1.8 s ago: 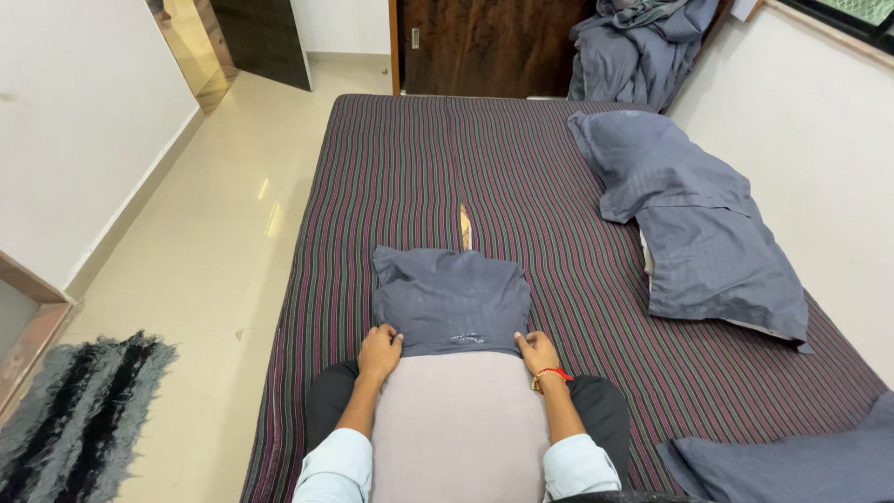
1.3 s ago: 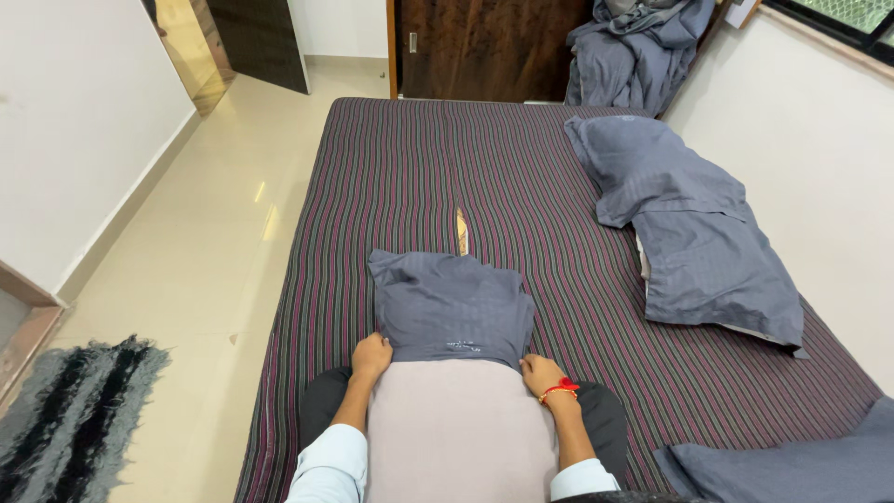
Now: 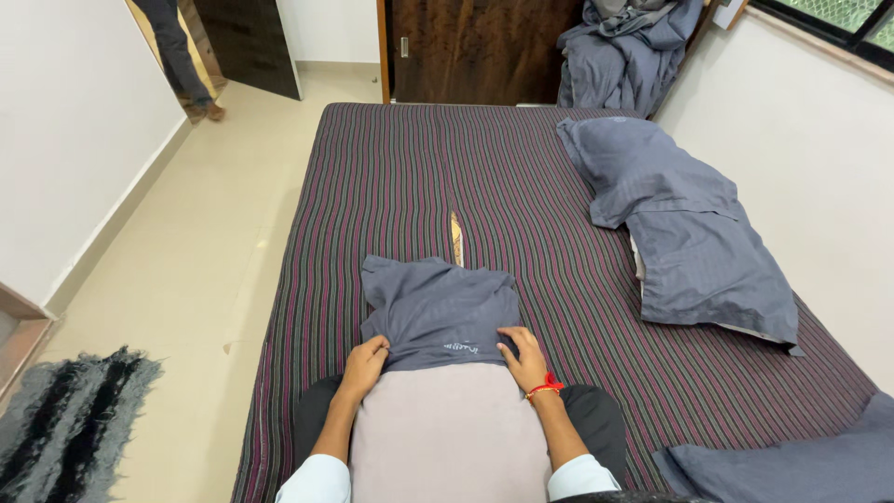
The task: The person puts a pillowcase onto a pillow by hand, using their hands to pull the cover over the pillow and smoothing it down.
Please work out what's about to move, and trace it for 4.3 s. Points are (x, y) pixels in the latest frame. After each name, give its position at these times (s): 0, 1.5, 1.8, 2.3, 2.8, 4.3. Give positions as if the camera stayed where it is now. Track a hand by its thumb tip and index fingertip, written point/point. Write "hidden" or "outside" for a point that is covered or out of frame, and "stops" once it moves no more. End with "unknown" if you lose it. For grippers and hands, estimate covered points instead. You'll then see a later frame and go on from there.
pale pink pillow: (448, 425) (456, 448) (457, 448) (446, 440) (443, 419) (451, 423)
left hand: (387, 348)/(386, 347) (395, 337)/(393, 335) (389, 340)/(389, 340) (370, 306)/(361, 307) (354, 284)/(363, 284) (386, 318)/(385, 315)
right hand: (500, 347)/(501, 334) (509, 330)/(518, 336) (517, 352)/(525, 358) (518, 304)/(527, 309) (516, 278)/(513, 280) (489, 324)/(493, 326)

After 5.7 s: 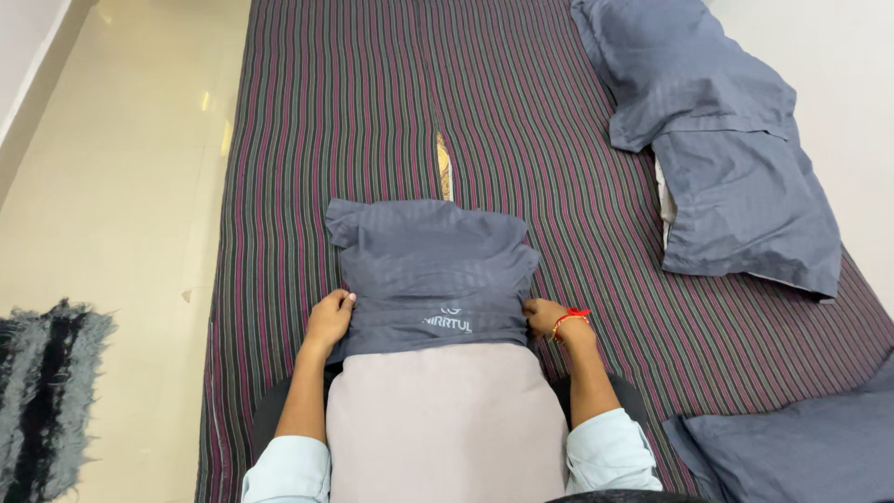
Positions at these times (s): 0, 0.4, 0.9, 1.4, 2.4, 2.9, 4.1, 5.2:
blue-grey pillowcase with white logo: (433, 277) (433, 278) (435, 278) (438, 278) (436, 284) (441, 285) (436, 240) (428, 260)
pale pink pillow: (443, 414) (442, 410) (445, 409) (448, 411) (450, 430) (453, 430) (438, 364) (441, 397)
left hand: (353, 294)/(349, 300) (354, 310)/(351, 309) (363, 315)/(364, 306) (367, 309)/(365, 305) (414, 369)/(410, 363) (406, 368)/(403, 359) (343, 310)/(346, 291) (362, 337)/(368, 323)
right hand: (532, 318)/(525, 314) (532, 308)/(530, 305) (519, 301)/(520, 295) (521, 296)/(522, 295) (472, 358)/(471, 341) (483, 353)/(484, 340) (524, 293)/(523, 290) (496, 315)/(488, 308)

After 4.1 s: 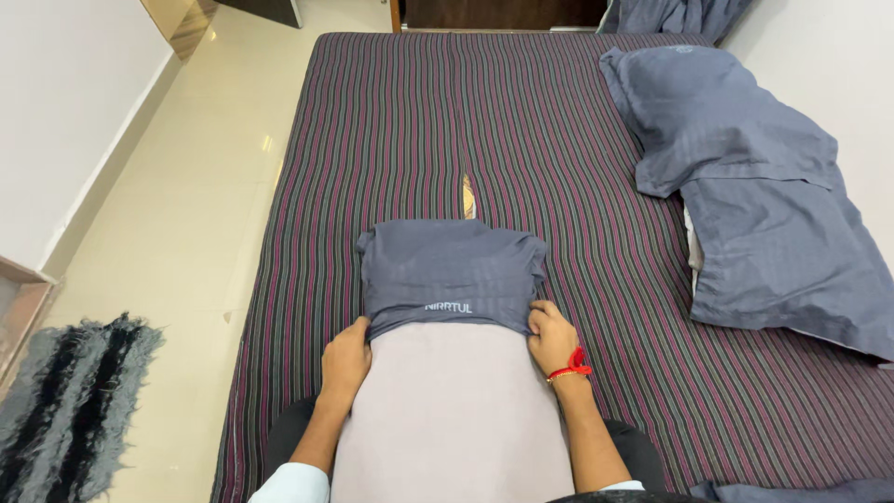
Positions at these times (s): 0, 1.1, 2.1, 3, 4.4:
blue-grey pillowcase with white logo: (451, 274) (442, 293) (454, 269) (454, 275) (447, 290)
pale pink pillow: (450, 400) (451, 434) (455, 400) (454, 408) (455, 410)
left hand: (358, 340)/(362, 322) (374, 367)/(381, 354) (391, 334)/(377, 312) (373, 337)/(376, 320) (387, 311)/(383, 299)
right hand: (539, 329)/(538, 326) (510, 350)/(502, 343) (532, 314)/(528, 313) (537, 334)/(531, 322) (494, 310)/(498, 292)

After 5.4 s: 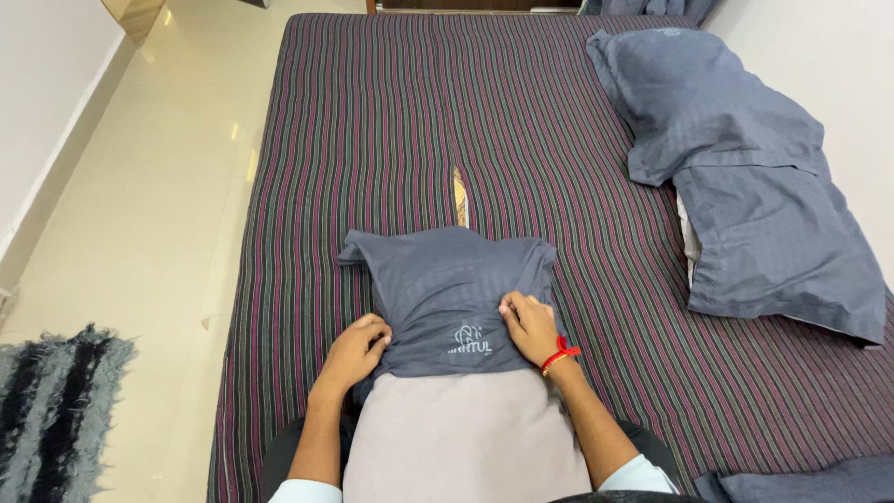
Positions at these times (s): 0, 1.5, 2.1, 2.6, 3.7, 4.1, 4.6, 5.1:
pale pink pillow: (464, 430) (469, 414) (464, 408) (469, 428) (462, 426) (462, 429) (466, 439) (460, 437)
left hand: (387, 337)/(388, 333) (469, 263)/(463, 259) (478, 296)/(467, 283) (455, 359)/(450, 355) (392, 337)/(389, 337) (405, 331)/(401, 322) (425, 340)/(414, 321) (407, 339)/(407, 331)
right hand: (500, 308)/(503, 308) (544, 313)/(543, 310) (535, 330)/(539, 320) (527, 323)/(525, 320) (512, 314)/(516, 316) (504, 330)/(511, 335) (500, 327)/(500, 325) (491, 322)/(493, 319)

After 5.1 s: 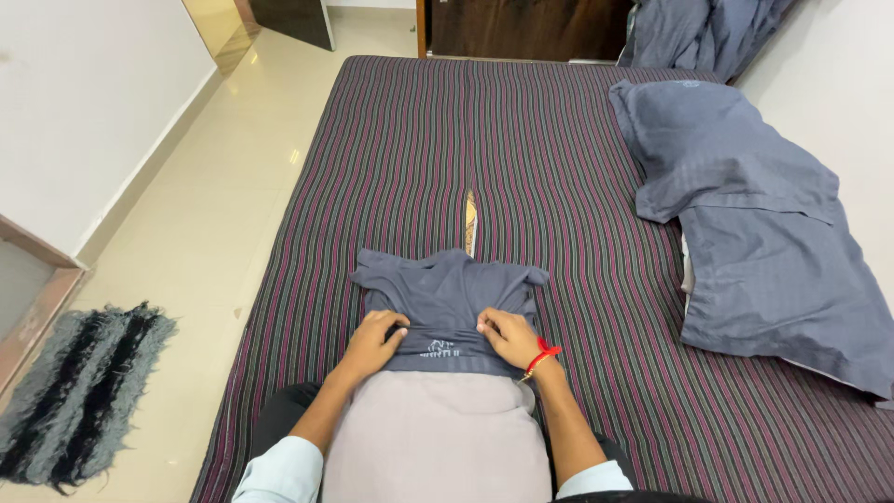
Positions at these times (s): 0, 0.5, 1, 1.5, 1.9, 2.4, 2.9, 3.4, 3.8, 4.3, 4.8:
left hand: (402, 333)/(403, 326) (378, 330)/(379, 332) (372, 352)/(375, 352) (380, 345)/(380, 340) (396, 334)/(387, 322) (403, 339)/(392, 336) (403, 345)/(394, 331) (397, 338)/(397, 331) (387, 305)/(369, 299) (392, 284)/(378, 260) (401, 314)/(401, 306)
right hand: (480, 326)/(483, 324) (482, 320)/(493, 319) (490, 316)/(501, 319) (514, 336)/(517, 327) (525, 345)/(525, 334) (532, 354)/(532, 345) (524, 333)/(534, 317) (533, 348)/(539, 348) (546, 289)/(550, 307) (553, 267)/(565, 260) (506, 335)/(511, 326)

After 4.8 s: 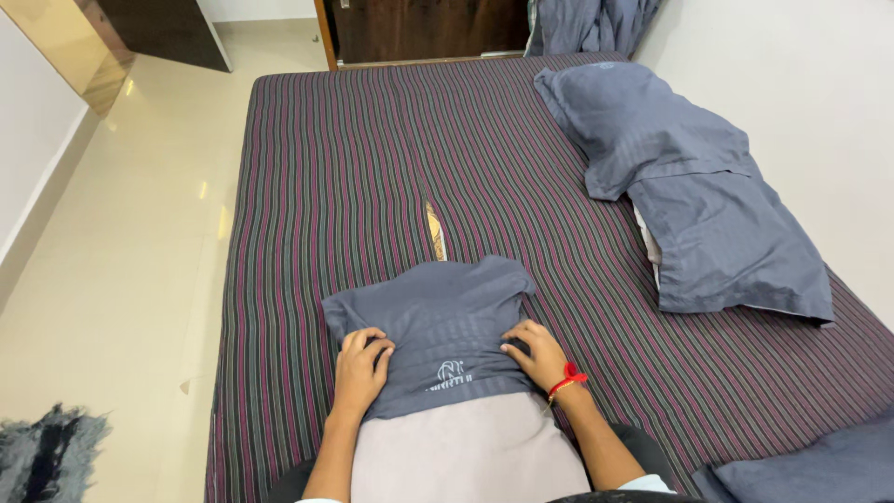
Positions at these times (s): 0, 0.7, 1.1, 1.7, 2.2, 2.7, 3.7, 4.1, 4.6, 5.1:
left hand: (392, 353)/(390, 344) (368, 364)/(366, 361) (358, 364)/(362, 348) (374, 365)/(370, 357) (395, 374)/(391, 372) (407, 379)/(406, 375) (379, 357)/(376, 355) (361, 354)/(359, 347) (362, 362)/(360, 362) (358, 376)/(352, 359)
right hand: (502, 348)/(504, 338) (493, 344)/(495, 335) (504, 345)/(506, 346) (504, 341)/(507, 339) (487, 339)/(490, 337) (481, 343)/(485, 333) (477, 341)/(479, 337) (486, 348)/(485, 351) (475, 344)/(487, 346) (469, 357)/(478, 350)

